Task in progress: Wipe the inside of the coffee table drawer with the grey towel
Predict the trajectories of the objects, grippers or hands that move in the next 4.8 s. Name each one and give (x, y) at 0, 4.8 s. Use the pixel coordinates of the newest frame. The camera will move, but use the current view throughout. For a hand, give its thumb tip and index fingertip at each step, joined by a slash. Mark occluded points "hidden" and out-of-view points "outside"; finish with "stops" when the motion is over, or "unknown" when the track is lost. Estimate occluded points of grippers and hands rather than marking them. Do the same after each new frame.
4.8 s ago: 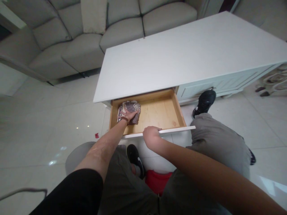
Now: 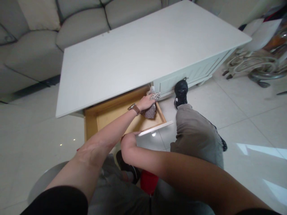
right hand: (128, 151)/(128, 145) (130, 139)/(133, 132)

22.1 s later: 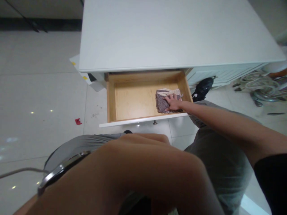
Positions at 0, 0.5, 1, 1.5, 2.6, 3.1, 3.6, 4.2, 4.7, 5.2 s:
grey patterned towel: (168, 100) (162, 97) (126, 92) (169, 90) (127, 104) (158, 90) (168, 90) stops
right hand: (164, 111)/(162, 98) (158, 108)/(156, 95) (120, 104)/(118, 91) (166, 100)/(165, 89) (125, 118)/(118, 107) (154, 100)/(154, 87) (159, 100)/(165, 85) stops

